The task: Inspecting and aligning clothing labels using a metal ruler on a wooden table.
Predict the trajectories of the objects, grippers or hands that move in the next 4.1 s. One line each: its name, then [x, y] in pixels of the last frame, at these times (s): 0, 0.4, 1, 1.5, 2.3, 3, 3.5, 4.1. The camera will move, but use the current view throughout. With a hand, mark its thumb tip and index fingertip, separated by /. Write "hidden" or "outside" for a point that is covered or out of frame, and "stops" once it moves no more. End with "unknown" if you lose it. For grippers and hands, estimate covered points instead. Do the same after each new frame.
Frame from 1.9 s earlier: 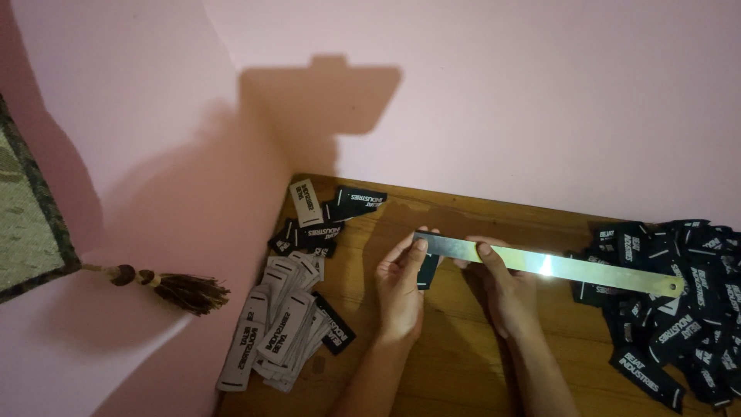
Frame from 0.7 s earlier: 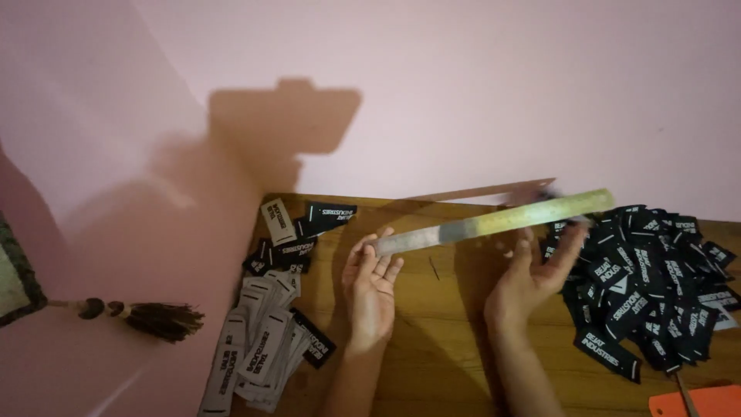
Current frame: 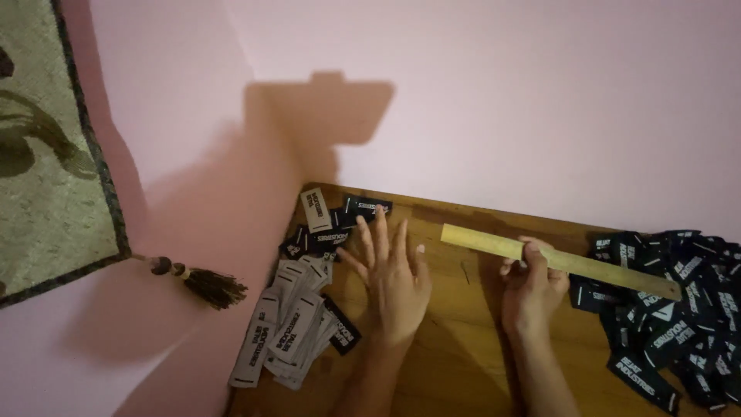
metal ruler: [558, 261] [561, 263] [559, 260] [563, 261] [559, 253] [590, 256] [599, 270] [580, 263]
black clothing label: [367, 207] [369, 209] [396, 230] [421, 239] [442, 247] [447, 263] [444, 261] [450, 259]
black clothing label: [350, 217] [354, 218] [385, 231] [397, 232] stops
left hand: [417, 249]/[408, 221] [431, 255]/[397, 218] [425, 254]/[425, 243] [425, 250]/[437, 244] [430, 250]/[411, 236] [455, 256]/[443, 229] [448, 255]/[443, 236] [452, 254]/[446, 240]
right hand: [528, 245]/[522, 239] [526, 244]/[519, 239] [523, 243]/[517, 238] [532, 243]/[525, 239] [546, 246]/[522, 246] [546, 245]/[524, 245] [474, 256]/[480, 243] [481, 254]/[482, 242]

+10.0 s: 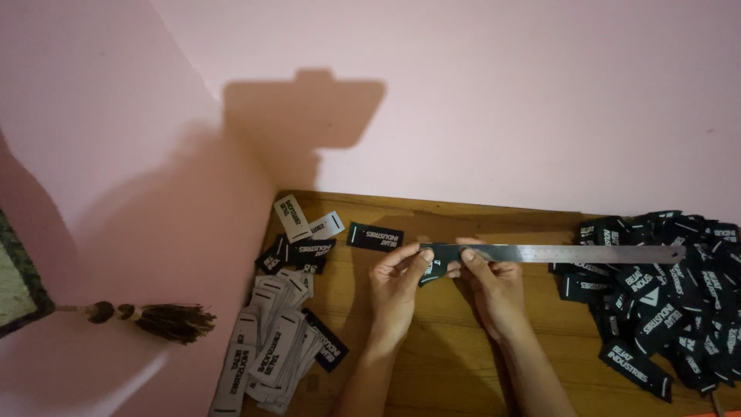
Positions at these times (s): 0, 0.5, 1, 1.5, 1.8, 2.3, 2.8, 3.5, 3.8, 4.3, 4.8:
metal ruler: [552, 253] [552, 254] [543, 253] [547, 245] [547, 250] [531, 252] stops
black clothing label: [434, 265] [431, 265] [431, 245] [440, 246] [443, 250] [439, 259] [442, 256] [440, 258] stops
right hand: [463, 255]/[458, 244] [463, 256]/[456, 244] [458, 256]/[451, 234] [457, 255]/[468, 221] [458, 258]/[477, 223] [478, 245]/[480, 230] [480, 243]/[480, 232] [482, 243]/[478, 239] stops

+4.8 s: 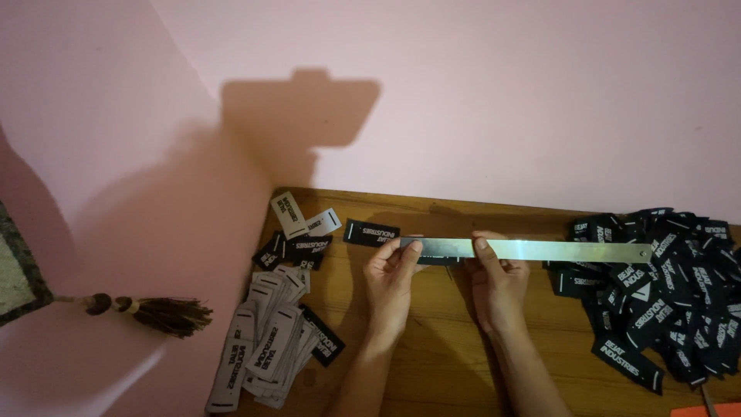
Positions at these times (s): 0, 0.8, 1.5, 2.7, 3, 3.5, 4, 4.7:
metal ruler: [526, 250] [523, 249] [523, 249] [529, 247] [533, 243] [532, 274] [544, 344] [568, 410]
black clothing label: [432, 255] [428, 254] [416, 260] [418, 262] [417, 259] [414, 283] [415, 356] [425, 389]
left hand: [417, 246]/[417, 241] [416, 246]/[413, 240] [419, 245]/[412, 232] [417, 246]/[416, 235] [417, 244]/[415, 234] [419, 267]/[417, 256] [411, 353]/[400, 329] [419, 409]/[410, 367]
right hand: [475, 238]/[474, 234] [470, 240]/[471, 233] [479, 239]/[478, 232] [478, 236]/[471, 232] [478, 235]/[472, 232] [484, 265]/[476, 259] [470, 350]/[470, 326] [490, 406]/[483, 367]

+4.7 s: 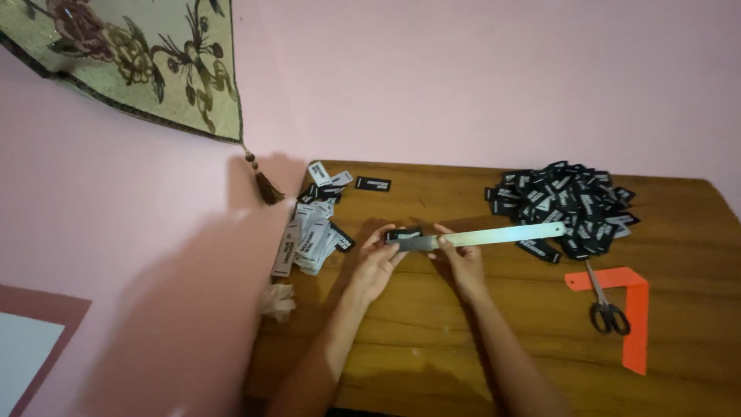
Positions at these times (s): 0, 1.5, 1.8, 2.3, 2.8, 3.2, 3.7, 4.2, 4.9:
black clothing label: [403, 236] [417, 242] [420, 242] [420, 243] [420, 244] [421, 245] [408, 235] stops
left hand: [399, 246]/[394, 226] [409, 238]/[406, 230] [410, 241]/[408, 235] [410, 240]/[409, 234] [410, 239]/[410, 233] [409, 239]/[410, 234] [408, 243]/[403, 228] [408, 241]/[393, 213] [406, 241]/[400, 228]
right hand: [437, 239]/[435, 226] [446, 234]/[450, 221] [446, 233]/[451, 220] [445, 233]/[452, 221] [445, 234]/[453, 222] [446, 235]/[454, 224] [443, 236]/[450, 225] [448, 233]/[456, 224] [445, 233]/[448, 227]

